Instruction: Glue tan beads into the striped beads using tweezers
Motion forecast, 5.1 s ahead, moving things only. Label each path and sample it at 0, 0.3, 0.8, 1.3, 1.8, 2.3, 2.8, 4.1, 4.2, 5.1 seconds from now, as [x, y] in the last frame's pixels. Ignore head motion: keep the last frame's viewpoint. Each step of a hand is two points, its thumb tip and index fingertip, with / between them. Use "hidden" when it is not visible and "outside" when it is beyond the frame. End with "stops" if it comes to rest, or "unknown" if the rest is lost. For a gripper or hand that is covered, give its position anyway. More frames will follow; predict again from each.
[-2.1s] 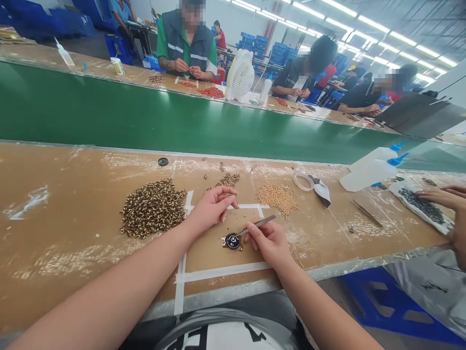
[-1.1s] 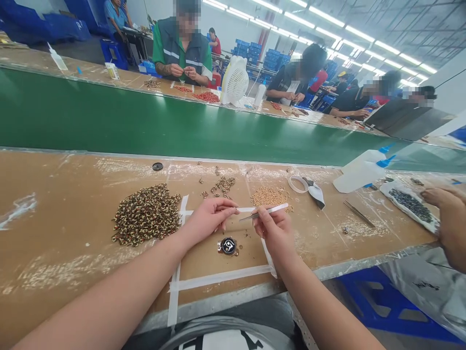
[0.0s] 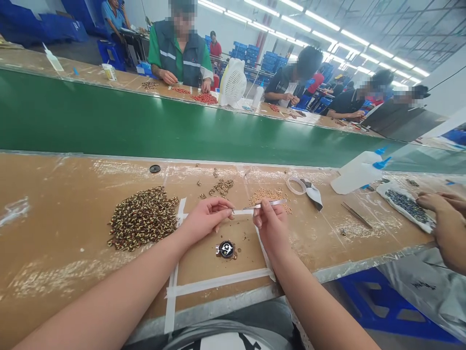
left hand: [233, 211]/[233, 210] [234, 211]/[230, 209] [235, 215]/[226, 212] [236, 214]/[232, 213] [237, 214]/[235, 211] [237, 211]/[232, 210] [236, 212]/[237, 212] [237, 216]/[237, 217] [237, 217]/[237, 218] [237, 223]/[238, 225]

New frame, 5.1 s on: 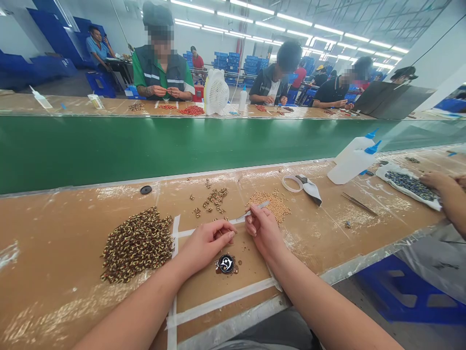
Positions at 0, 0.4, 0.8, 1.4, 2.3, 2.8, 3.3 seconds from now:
metal tweezers: [256, 209] [255, 209] [255, 209] [255, 209] [261, 190] [235, 188] [233, 190]
left hand: [233, 235]/[235, 236] [234, 235]/[235, 238] [234, 234]/[235, 237] [230, 224]/[228, 224] [212, 215]/[214, 218] [210, 208]/[215, 213] [215, 209]/[221, 217]
right hand: [251, 204]/[247, 211] [251, 204]/[247, 211] [251, 203]/[246, 211] [250, 204]/[246, 212] [251, 188]/[247, 192] [228, 191]/[226, 193] [225, 192]/[224, 193]

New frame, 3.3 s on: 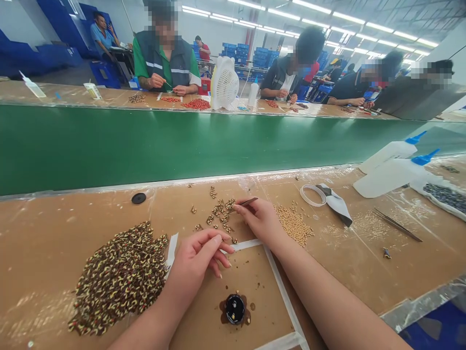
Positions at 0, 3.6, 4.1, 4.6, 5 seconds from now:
metal tweezers: [244, 203] [290, 239] [237, 217] [248, 220] [254, 225]
right hand: [235, 205]/[233, 206] [250, 245]/[258, 248] [226, 220]/[220, 227] [231, 225]/[223, 234] [233, 228]/[224, 240]

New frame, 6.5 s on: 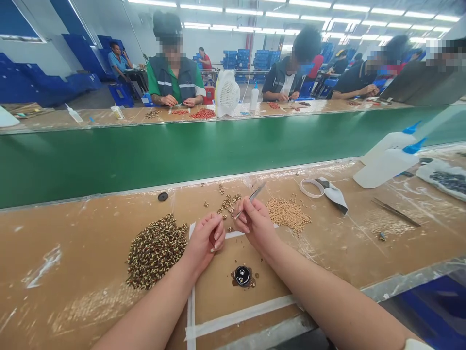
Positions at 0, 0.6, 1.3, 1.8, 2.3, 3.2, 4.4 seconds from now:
metal tweezers: [249, 200] [267, 238] [261, 262] [258, 263] [256, 266] [356, 212] [282, 204]
left hand: [225, 214]/[215, 231] [227, 218]/[231, 220] [235, 218]/[236, 223] [235, 219]/[234, 224] [235, 223]/[233, 230] [230, 216]/[231, 222] [233, 219]/[237, 223]
right hand: [243, 199]/[242, 211] [257, 243]/[258, 258] [245, 267]/[249, 276] [245, 268]/[248, 278] [242, 272]/[247, 283] [372, 211]/[376, 235] [271, 200]/[265, 213]

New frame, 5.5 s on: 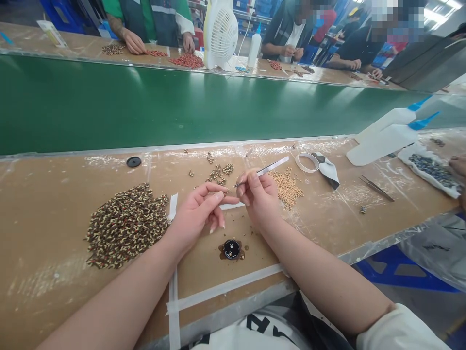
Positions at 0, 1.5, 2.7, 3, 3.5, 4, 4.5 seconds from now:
metal tweezers: [261, 172] [249, 176] [248, 172] [247, 175] stops
brown and yellow striped bead: [227, 193] [227, 196] [229, 198] [228, 198] [227, 198] [222, 200] [221, 201]
left hand: [225, 191]/[223, 194] [228, 192]/[225, 201] [231, 194]/[225, 201] [232, 198]/[225, 201] [231, 199]/[222, 200] [225, 202]/[221, 202] [223, 202]/[220, 204]
right hand: [250, 170]/[242, 184] [243, 170]/[235, 184] [239, 170]/[232, 182] [239, 172]/[232, 185] [238, 175]/[230, 189] stops

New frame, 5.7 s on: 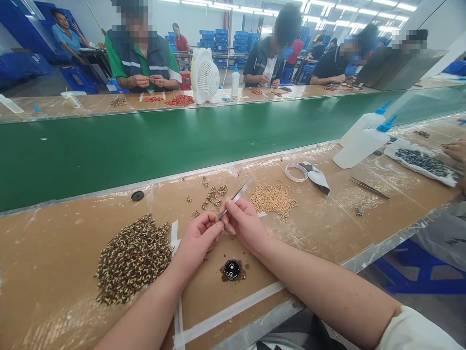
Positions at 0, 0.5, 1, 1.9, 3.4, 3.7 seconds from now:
metal tweezers: [234, 199] [234, 200] [232, 199] [232, 201] [246, 197] [240, 194]
brown and yellow striped bead: [220, 222] [221, 222] [221, 223] [222, 223] [202, 259] [202, 259]
left hand: [227, 220]/[219, 229] [227, 220]/[220, 230] [228, 221]/[223, 229] [227, 221]/[223, 230] [174, 216]/[199, 203] [178, 220]/[207, 199]
right hand: [227, 200]/[224, 212] [226, 200]/[223, 212] [225, 200]/[220, 211] [224, 201]/[220, 211] [233, 197]/[228, 207] [235, 190]/[228, 202]

